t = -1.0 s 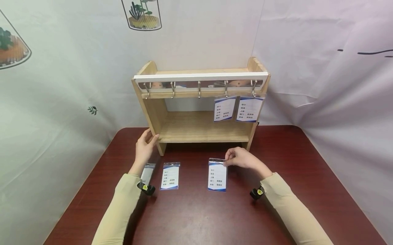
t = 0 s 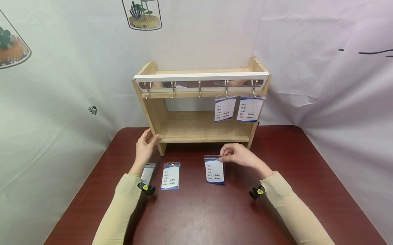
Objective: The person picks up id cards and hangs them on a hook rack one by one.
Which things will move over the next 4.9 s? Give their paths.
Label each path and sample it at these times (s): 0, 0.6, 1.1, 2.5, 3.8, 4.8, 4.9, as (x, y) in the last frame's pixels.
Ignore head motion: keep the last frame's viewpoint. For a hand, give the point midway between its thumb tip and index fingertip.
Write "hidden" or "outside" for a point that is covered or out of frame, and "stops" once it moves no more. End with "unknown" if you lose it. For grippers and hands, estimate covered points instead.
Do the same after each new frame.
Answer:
white and blue ID card in clear sleeve: (214, 170) (207, 157) (200, 143) (179, 119) (182, 119) (195, 117) (197, 116)
right hand: (218, 160) (210, 146) (205, 130) (185, 103) (187, 101) (202, 99) (203, 98)

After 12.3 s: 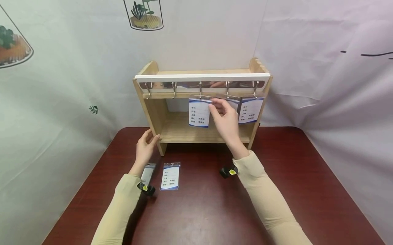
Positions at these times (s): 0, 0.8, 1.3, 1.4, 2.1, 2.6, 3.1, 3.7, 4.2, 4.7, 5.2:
right hand: (207, 102) (205, 120) (198, 129) (196, 131) (182, 145) (175, 156) (172, 165) (170, 173) (170, 174) (171, 174) (173, 175)

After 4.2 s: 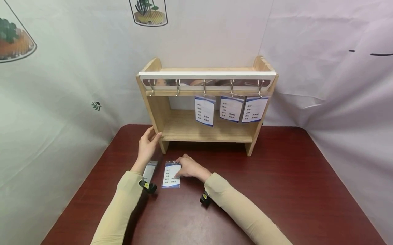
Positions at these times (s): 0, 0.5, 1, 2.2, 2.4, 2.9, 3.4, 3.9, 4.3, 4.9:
white and blue ID card in clear sleeve: (172, 174) (173, 175) (176, 178) (177, 178) (177, 176) (178, 168) (179, 165) (178, 155) (178, 143) (178, 127)
right hand: (172, 172) (173, 172) (175, 173) (177, 171) (178, 170) (178, 161) (177, 155) (177, 143) (178, 130) (179, 112)

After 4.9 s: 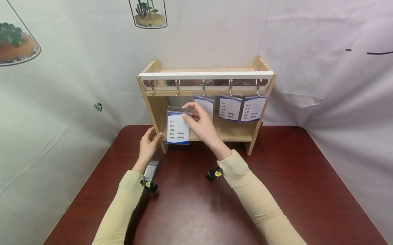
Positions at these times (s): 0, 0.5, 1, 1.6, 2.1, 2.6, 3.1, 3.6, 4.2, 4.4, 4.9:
white and blue ID card in clear sleeve: (178, 127) (178, 123) (178, 117) (177, 113) (178, 114) (178, 115) (178, 113) stops
right hand: (179, 112) (177, 107) (178, 103) (177, 98) (176, 95) (175, 95) (176, 94) stops

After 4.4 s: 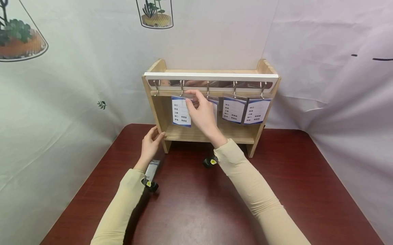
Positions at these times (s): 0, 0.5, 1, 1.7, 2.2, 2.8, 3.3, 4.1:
right hand: (183, 95) (183, 96) (185, 99) (190, 109) (193, 119) (205, 129) (222, 132) (251, 131)

